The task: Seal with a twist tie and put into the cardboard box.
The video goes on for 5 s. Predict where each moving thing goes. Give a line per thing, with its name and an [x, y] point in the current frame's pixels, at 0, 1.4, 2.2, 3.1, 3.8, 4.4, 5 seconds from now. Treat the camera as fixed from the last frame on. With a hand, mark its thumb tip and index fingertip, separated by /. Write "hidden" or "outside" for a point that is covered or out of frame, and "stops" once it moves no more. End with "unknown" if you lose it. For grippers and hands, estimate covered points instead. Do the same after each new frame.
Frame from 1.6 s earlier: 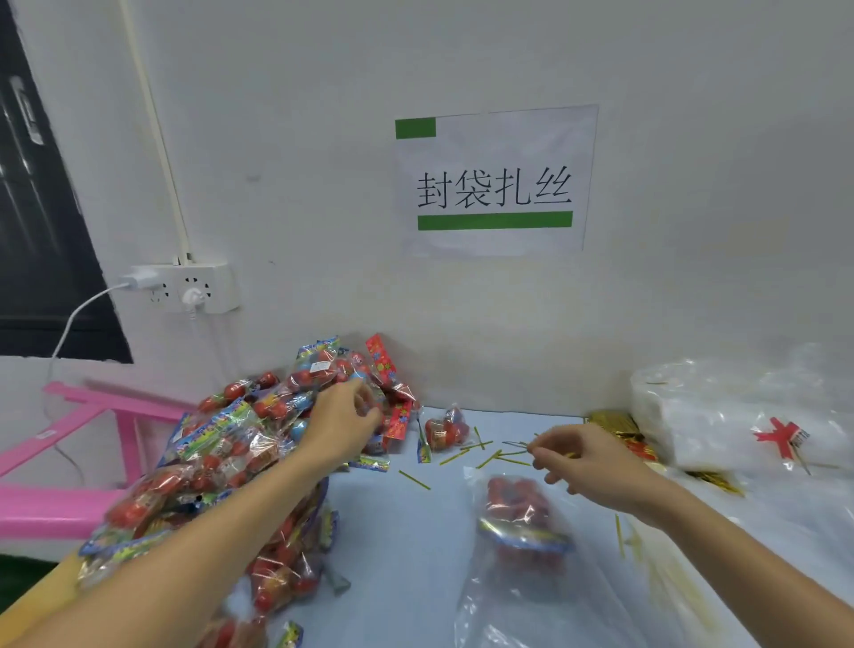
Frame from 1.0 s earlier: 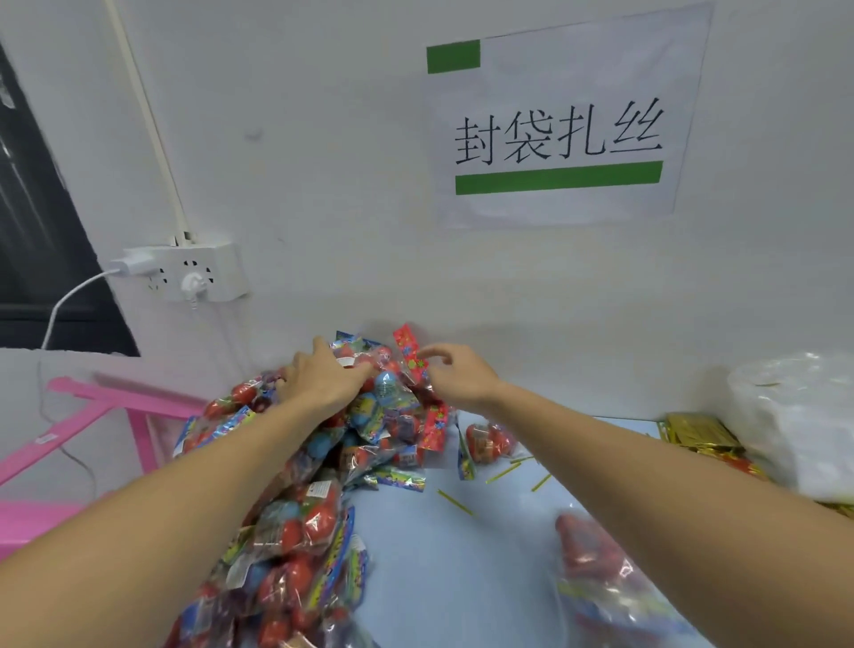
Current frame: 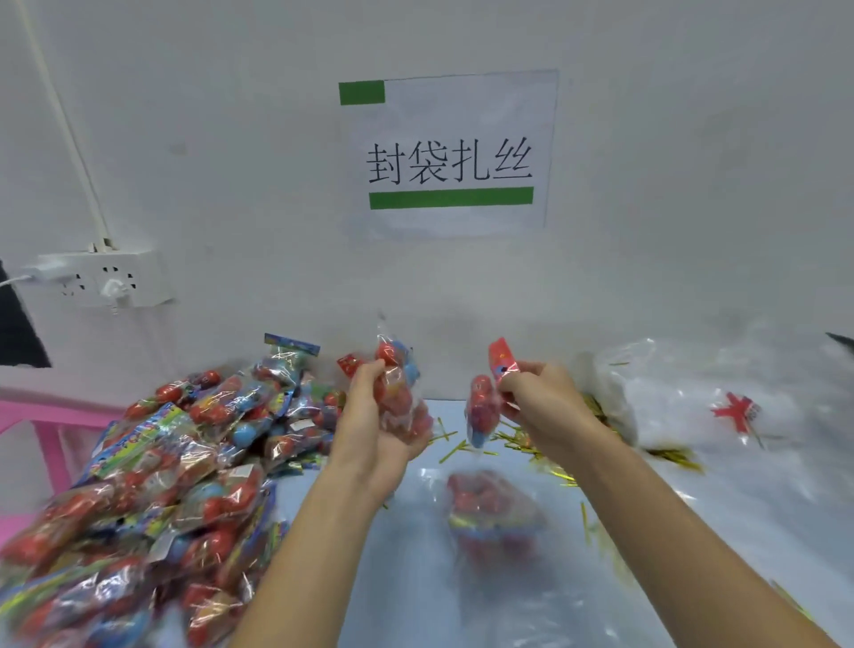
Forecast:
clear plastic bag of toy packets: [494, 528] [494, 528] [494, 528] [466, 474] [446, 451] [422, 448] [422, 445]
toy ball packet with red header: [486, 398] [527, 373] [499, 379] [601, 370] [681, 405] [573, 428] [533, 424]
toy ball packet with blue header: [394, 394] [465, 368] [451, 368] [555, 369] [634, 433] [528, 446] hidden
left hand: [399, 364]/[410, 369] [499, 390]/[478, 344] [455, 342]/[472, 358] [454, 439]/[433, 418] [502, 446]/[525, 432] [500, 413]/[502, 416] [533, 409]/[528, 400]
right hand: [503, 384]/[497, 392] [502, 371]/[484, 366] [458, 401]/[466, 373] [568, 366]/[561, 363] [667, 430]/[651, 429] [522, 425]/[543, 454] [510, 447]/[512, 467]

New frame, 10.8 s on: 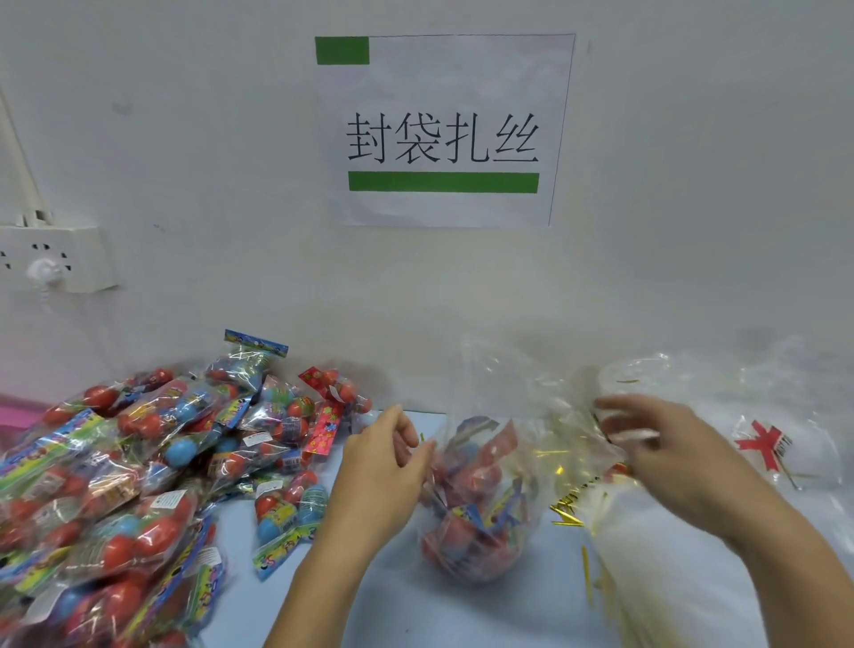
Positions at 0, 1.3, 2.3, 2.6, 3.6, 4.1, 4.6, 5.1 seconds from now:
clear plastic bag of toy packets: [480, 494] [484, 490] [481, 523] [479, 532] [466, 574] [482, 572] [489, 556] [480, 536]
toy ball packet with red header: [480, 461] [484, 457] [484, 484] [486, 486] [463, 520] [476, 502] [500, 518] [490, 513]
left hand: [430, 434]/[416, 446] [462, 445]/[441, 383] [460, 406]/[434, 336] [476, 417]/[484, 429] [496, 393]/[502, 411] [467, 380]/[476, 387] [433, 384]/[459, 362] [402, 373]/[449, 360]
right hand: [622, 442]/[585, 403] [506, 442]/[519, 418] [542, 398]/[549, 336] [504, 423]/[510, 445] [476, 507]/[505, 528] [540, 508]/[556, 529] [506, 446]/[521, 405] [568, 392]/[547, 403]

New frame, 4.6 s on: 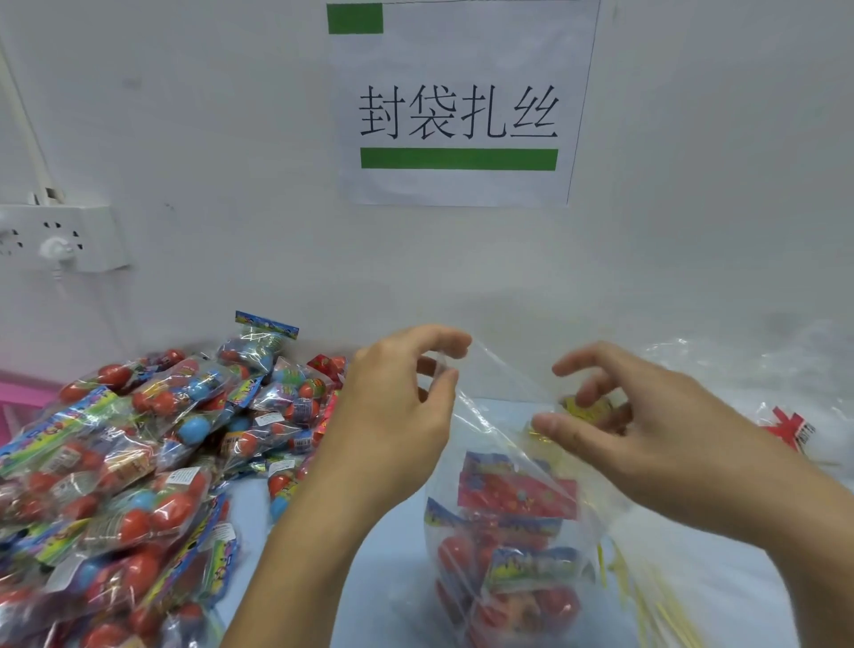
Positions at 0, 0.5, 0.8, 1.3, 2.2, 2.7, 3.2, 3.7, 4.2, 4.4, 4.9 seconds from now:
clear plastic bag of toy packets: [507, 534] [497, 515] [501, 524] [456, 494] [488, 505] [488, 491] [475, 467] [477, 464] [489, 498] [456, 535] [455, 532]
toy ball packet with red header: [518, 497] [508, 493] [515, 496] [484, 466] [494, 463] hidden hidden hidden hidden hidden hidden
left hand: [449, 363]/[476, 340] [418, 350]/[467, 336] [507, 454]/[471, 434] [435, 337]/[420, 358] [489, 524]/[482, 431] [505, 425]/[493, 397] [473, 400]/[493, 404] [478, 382]/[514, 386] [485, 429]/[476, 472] [475, 409]/[459, 452] [501, 383]/[494, 418]
right hand: [527, 424]/[540, 385] [588, 373]/[567, 383] [594, 379]/[560, 367] [597, 402]/[585, 383] [486, 436]/[486, 434] [464, 414]/[456, 393] [441, 485]/[444, 419] [432, 498]/[443, 422] [461, 526]/[457, 505] [410, 546]/[410, 511] [442, 468]/[431, 481]

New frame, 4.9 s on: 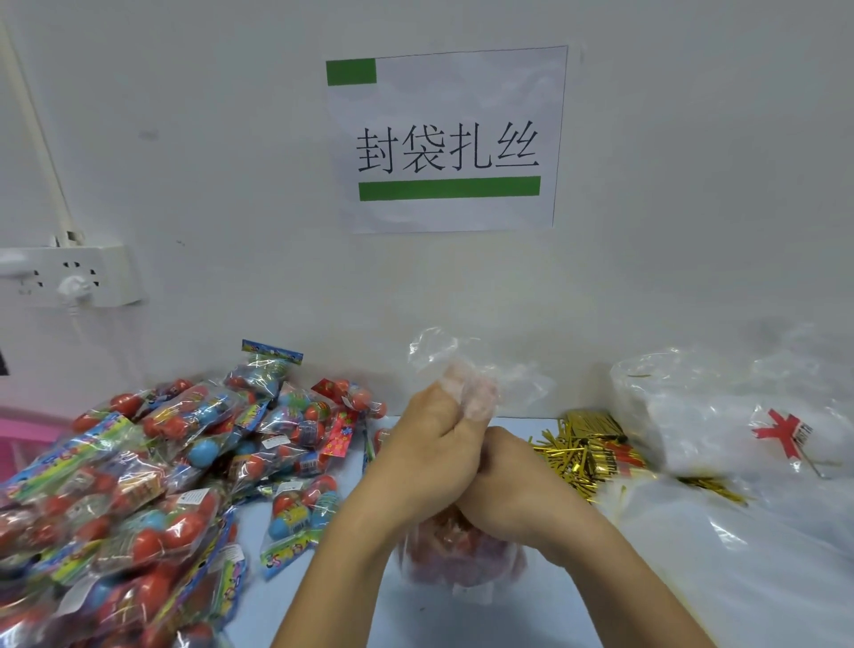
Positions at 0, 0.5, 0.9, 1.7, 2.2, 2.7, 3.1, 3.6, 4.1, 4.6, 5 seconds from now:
clear plastic bag of toy packets: [460, 534] [503, 435] [480, 444] [468, 464] [531, 421] [491, 434] [461, 457] [508, 434] [509, 433] [498, 483] [506, 499]
left hand: [497, 387]/[492, 420] [500, 382]/[470, 358] [458, 387]/[467, 390] [445, 393]/[459, 429] [565, 501]/[515, 342] [448, 370]/[474, 376] [435, 370]/[470, 389] [448, 361]/[483, 377] [518, 430]/[494, 360] [479, 420]/[513, 444] [520, 428]/[534, 423]
right hand: [445, 474]/[436, 488] [508, 380]/[486, 398] [493, 393]/[465, 375] [491, 391]/[448, 381] [544, 374]/[541, 339] [515, 368]/[484, 345] [501, 383]/[441, 363] [532, 372]/[500, 357] [546, 355]/[511, 329] [486, 401]/[452, 407] [504, 439]/[489, 461]

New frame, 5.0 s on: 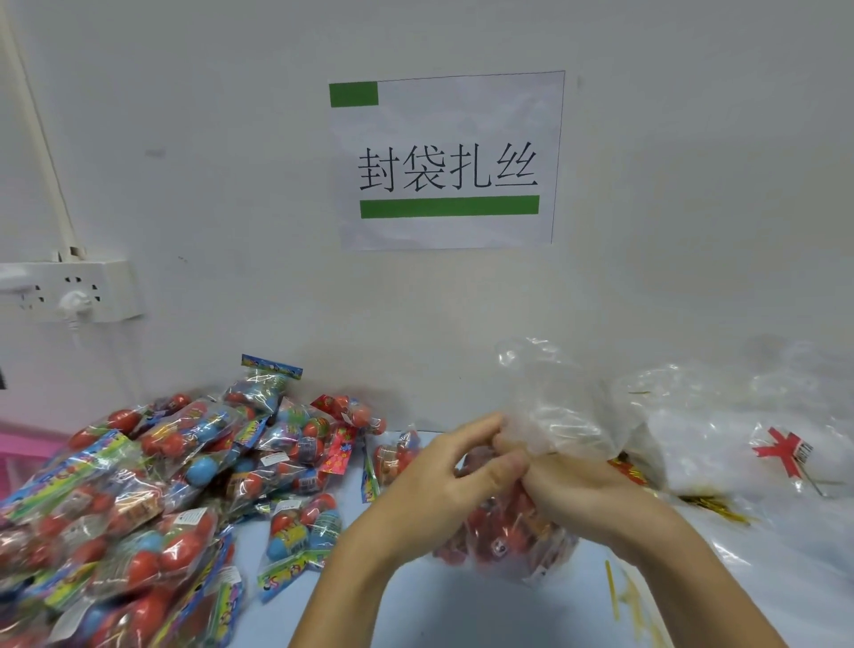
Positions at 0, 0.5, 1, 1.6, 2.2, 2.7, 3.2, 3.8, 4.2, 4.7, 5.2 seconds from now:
clear plastic bag of toy packets: [507, 521] [460, 517] [461, 504] [448, 494] [396, 597] [407, 617] outside outside outside [473, 628] [471, 638]
gold twist tie: [504, 553] [504, 553] [504, 553] [504, 553] [497, 543] [510, 525] [457, 558] [463, 575] [466, 571] [463, 553] [451, 558]
left hand: [522, 450]/[535, 444] [472, 410]/[480, 431] [486, 400]/[487, 428] [445, 396]/[464, 431] [368, 488]/[380, 511] [379, 506]/[374, 581] [440, 529]/[464, 554] [461, 537]/[475, 543] [455, 523]/[467, 543] [456, 512]/[471, 523] [443, 519]/[452, 554]
right hand: [505, 458]/[490, 481] [446, 441]/[469, 486] [464, 415]/[452, 448] [471, 423]/[450, 408] [513, 571]/[487, 509] [541, 580]/[507, 517] [474, 555]/[463, 561] [476, 563]/[455, 574] [479, 559]/[455, 561] [464, 549]/[456, 545] [451, 562]/[448, 555]

